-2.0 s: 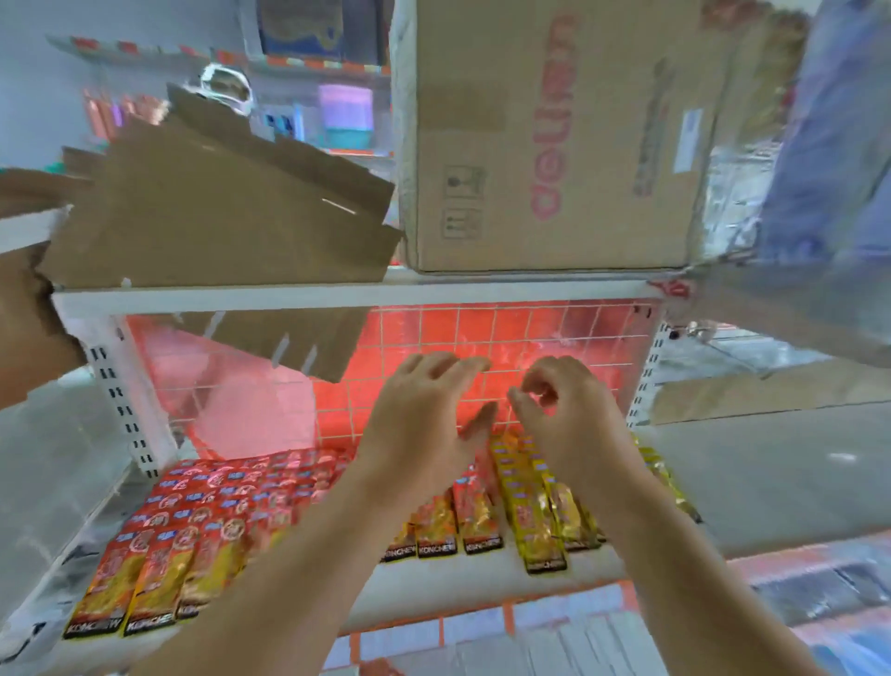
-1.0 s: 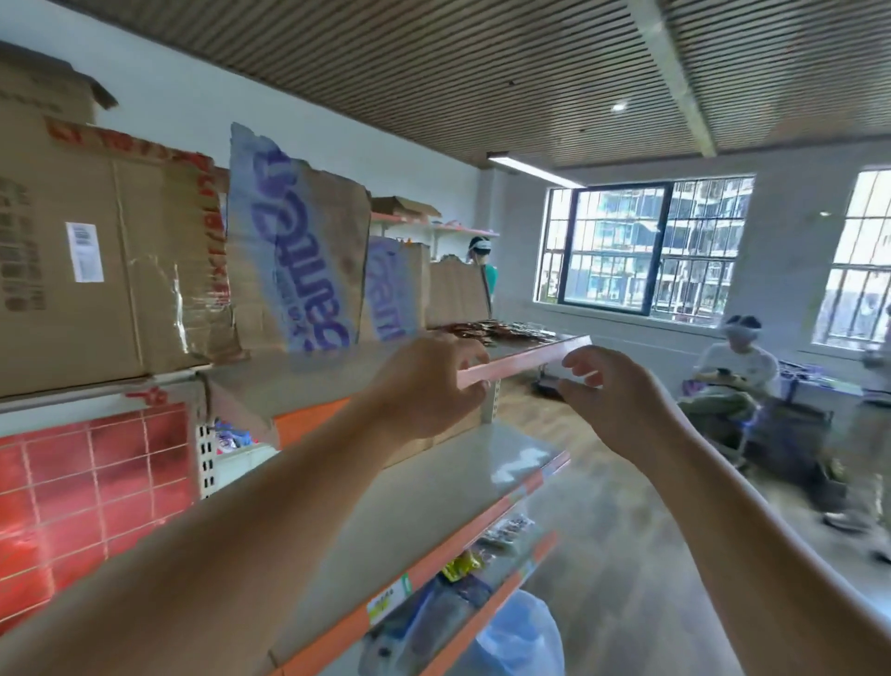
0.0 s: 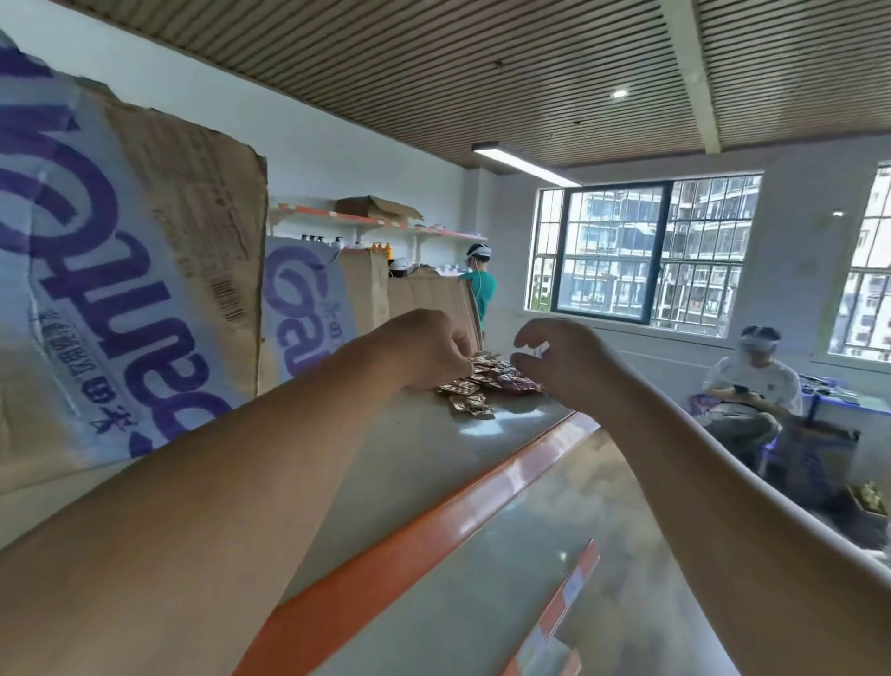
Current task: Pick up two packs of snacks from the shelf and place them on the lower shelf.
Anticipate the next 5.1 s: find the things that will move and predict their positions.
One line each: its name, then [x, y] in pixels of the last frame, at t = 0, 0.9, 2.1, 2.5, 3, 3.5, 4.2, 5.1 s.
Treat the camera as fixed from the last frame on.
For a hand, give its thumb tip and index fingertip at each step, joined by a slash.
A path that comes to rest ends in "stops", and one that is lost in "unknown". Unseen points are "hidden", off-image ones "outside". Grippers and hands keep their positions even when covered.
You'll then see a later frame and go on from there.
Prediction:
yellow snack pack: [471, 404] [475, 406] [415, 422] [415, 384] [446, 339] [392, 397] hidden hidden
yellow snack pack: [464, 387] [461, 391] [474, 406] [455, 373] [483, 316] [461, 347] hidden hidden
left hand: [465, 363]/[468, 359] [476, 407]/[467, 402] [435, 428]/[406, 413] [418, 402]/[401, 381] [431, 376]/[418, 344] [360, 485]/[305, 405] unknown
right hand: [512, 359]/[513, 350] [461, 371]/[445, 379] [469, 420]/[460, 399] [456, 386]/[447, 369] [475, 349]/[473, 326] [431, 417]/[430, 353] unknown

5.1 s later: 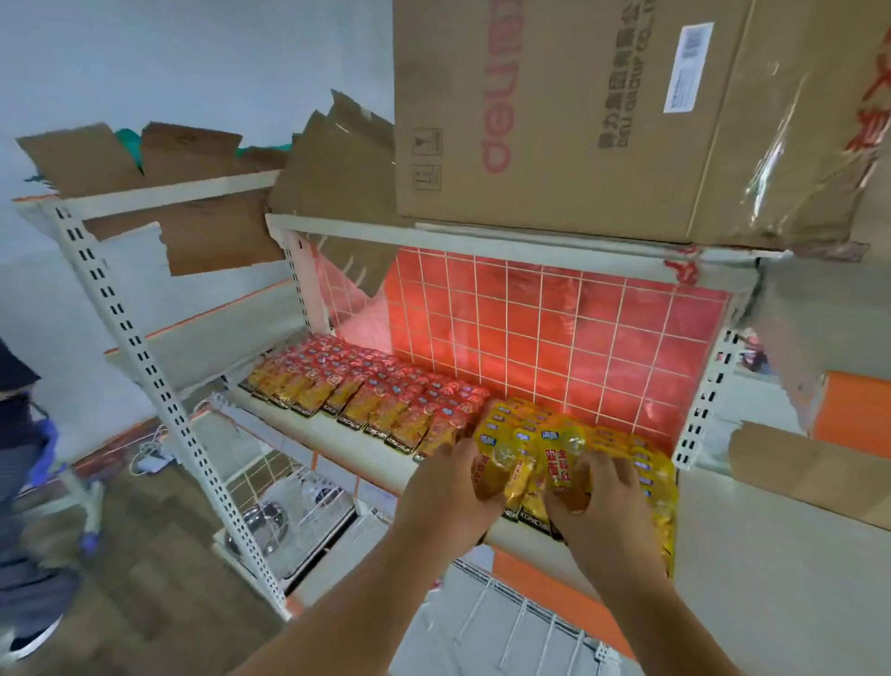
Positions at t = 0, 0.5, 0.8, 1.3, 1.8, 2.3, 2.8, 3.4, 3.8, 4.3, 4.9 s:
yellow snack pack: [493, 460] [510, 476] [507, 481] [509, 486] [509, 487] [503, 477] [465, 458] hidden hidden hidden hidden
yellow snack pack: [565, 471] [549, 490] [532, 487] [533, 486] [535, 488] [532, 486] [501, 469] hidden hidden hidden hidden
left hand: [506, 493]/[482, 463] [530, 492]/[505, 455] [530, 498]/[514, 467] [496, 487]/[511, 466] [507, 486]/[512, 462] [526, 476]/[502, 468] [564, 364]/[552, 351] outside unknown
right hand: [546, 493]/[570, 469] [540, 513]/[573, 502] [523, 504]/[558, 498] [529, 502]/[558, 500] [526, 504]/[557, 503] [536, 499]/[560, 500] [569, 343]/[588, 326] outside unknown

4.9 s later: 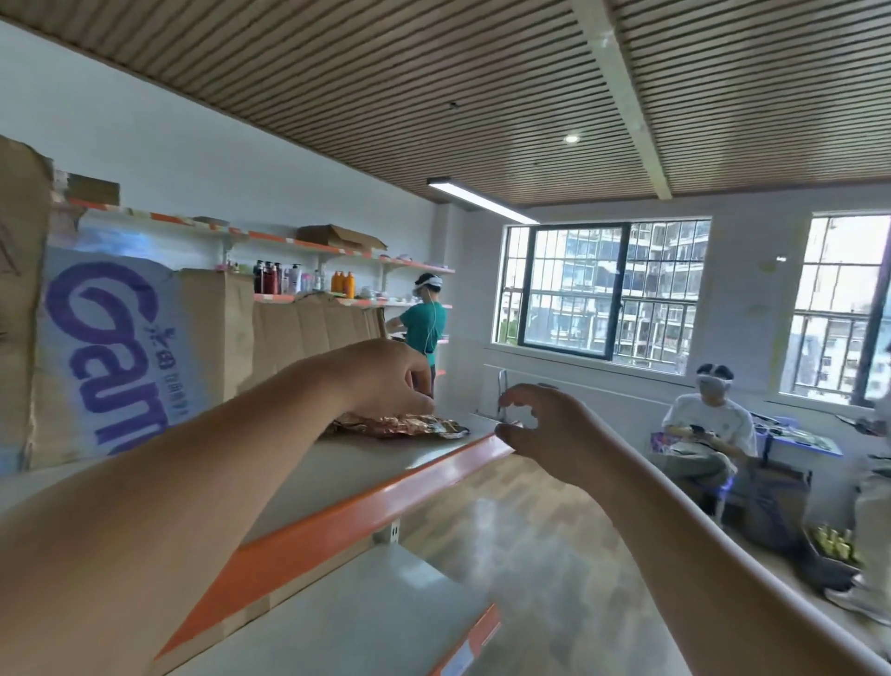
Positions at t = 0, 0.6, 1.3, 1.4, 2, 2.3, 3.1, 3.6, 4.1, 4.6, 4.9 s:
red snack pack: hidden [394, 425] [374, 440] [376, 439] [351, 443] [336, 455] [330, 448] [324, 389] [103, 440] hidden hidden
red snack pack: hidden hidden [411, 421] [406, 421] [397, 418] [396, 417] [394, 417] [379, 371] [239, 399] hidden hidden
left hand: [433, 406]/[425, 395] [413, 398]/[403, 392] [367, 421]/[363, 419] [384, 420]/[365, 420] [385, 425]/[370, 411] [371, 444]/[344, 421] [360, 445]/[350, 422] [345, 410]/[338, 374] [156, 488]/[113, 423] unknown
right hand: [495, 425]/[497, 404] [425, 400]/[425, 387] [374, 408]/[376, 407] [384, 409]/[380, 398] [391, 418]/[386, 401] [393, 421]/[386, 406] [394, 419]/[388, 404] [379, 393]/[389, 375] [244, 450]/[256, 412] unknown

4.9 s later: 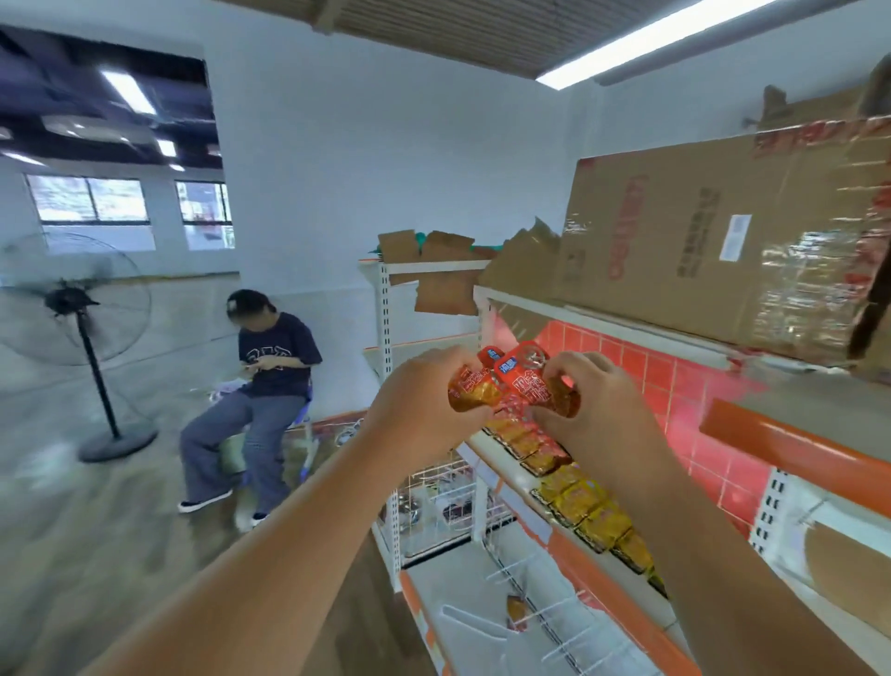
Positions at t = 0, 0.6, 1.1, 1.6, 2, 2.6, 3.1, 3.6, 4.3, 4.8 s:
red snack pack: [475, 383] [469, 352] [450, 348] [442, 366] [463, 388] [480, 398] stops
red snack pack: [535, 379] [517, 342] [487, 354] [468, 367] [484, 401] stops
left hand: [496, 409]/[484, 366] [481, 365]/[471, 343] [458, 361]/[451, 345] [445, 377]/[444, 364] [465, 397]/[466, 388] [484, 405]/[486, 394] [487, 413]/[490, 402] [488, 410]/[491, 402] stops
right hand: [522, 413]/[543, 387] [507, 363]/[524, 351] [478, 369]/[492, 356] [464, 379]/[480, 377] [475, 408]/[500, 405] [482, 414]/[502, 416] [486, 411]/[504, 416] stops

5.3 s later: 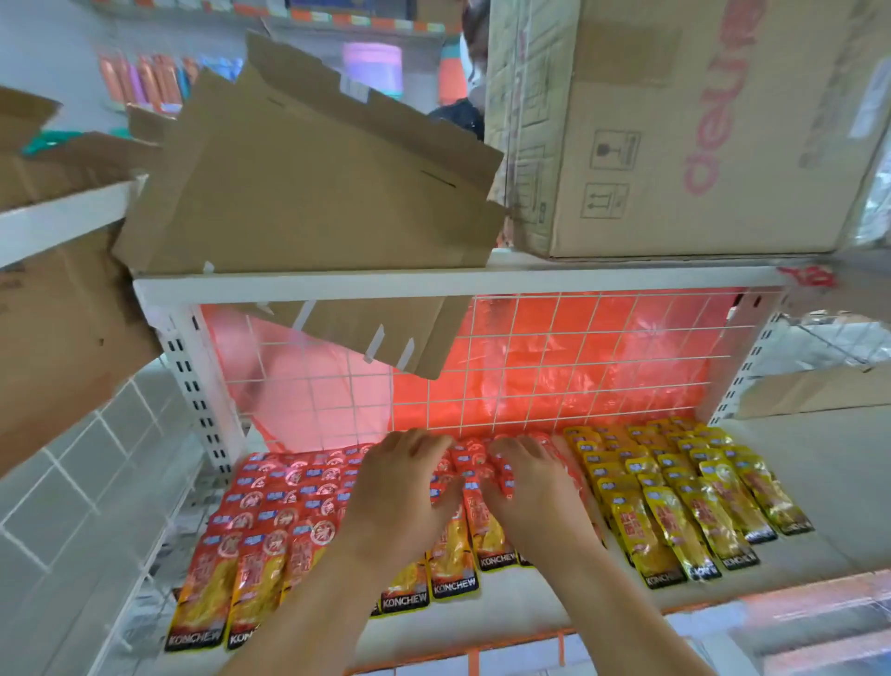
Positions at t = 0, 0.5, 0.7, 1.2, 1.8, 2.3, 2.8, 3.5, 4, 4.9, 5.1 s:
left hand: [460, 480]/[452, 446] [767, 424]/[761, 377] outside outside outside outside outside outside outside outside outside
right hand: [484, 479]/[486, 455] [805, 427]/[818, 383] outside outside outside outside outside outside outside outside outside

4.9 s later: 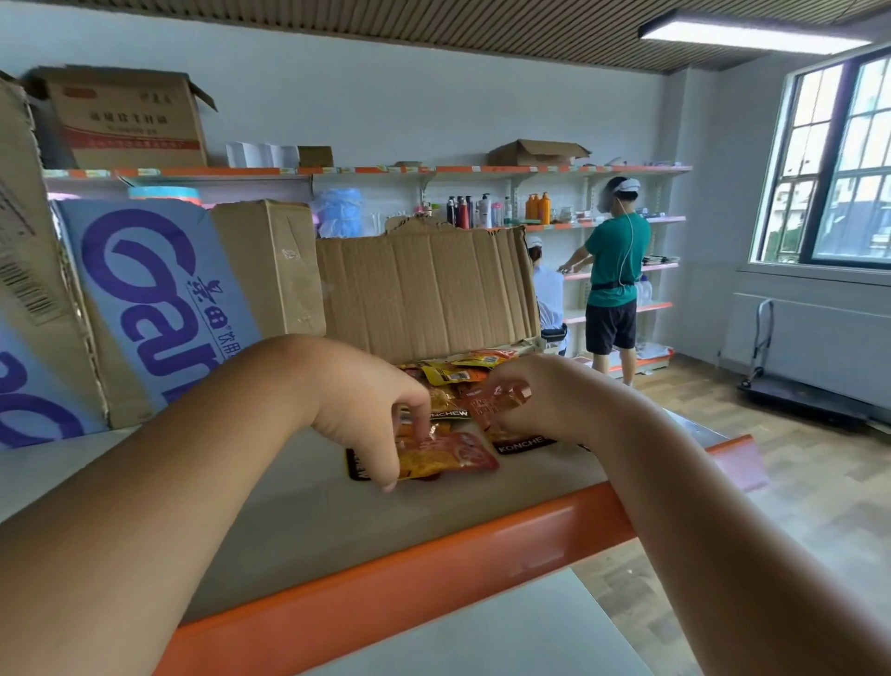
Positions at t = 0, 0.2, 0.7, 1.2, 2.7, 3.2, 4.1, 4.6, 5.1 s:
red snack pack: [423, 454] [407, 457] [401, 464] [398, 461] hidden hidden hidden outside outside
red snack pack: [501, 414] [501, 418] [480, 421] [475, 415] hidden hidden hidden outside outside
left hand: [394, 489]/[426, 440] [416, 497]/[415, 433] [418, 499]/[421, 434] [431, 489]/[434, 433] unknown
right hand: [486, 421]/[475, 390] [469, 427]/[483, 398] [468, 443]/[471, 405] [473, 430]/[482, 404] unknown

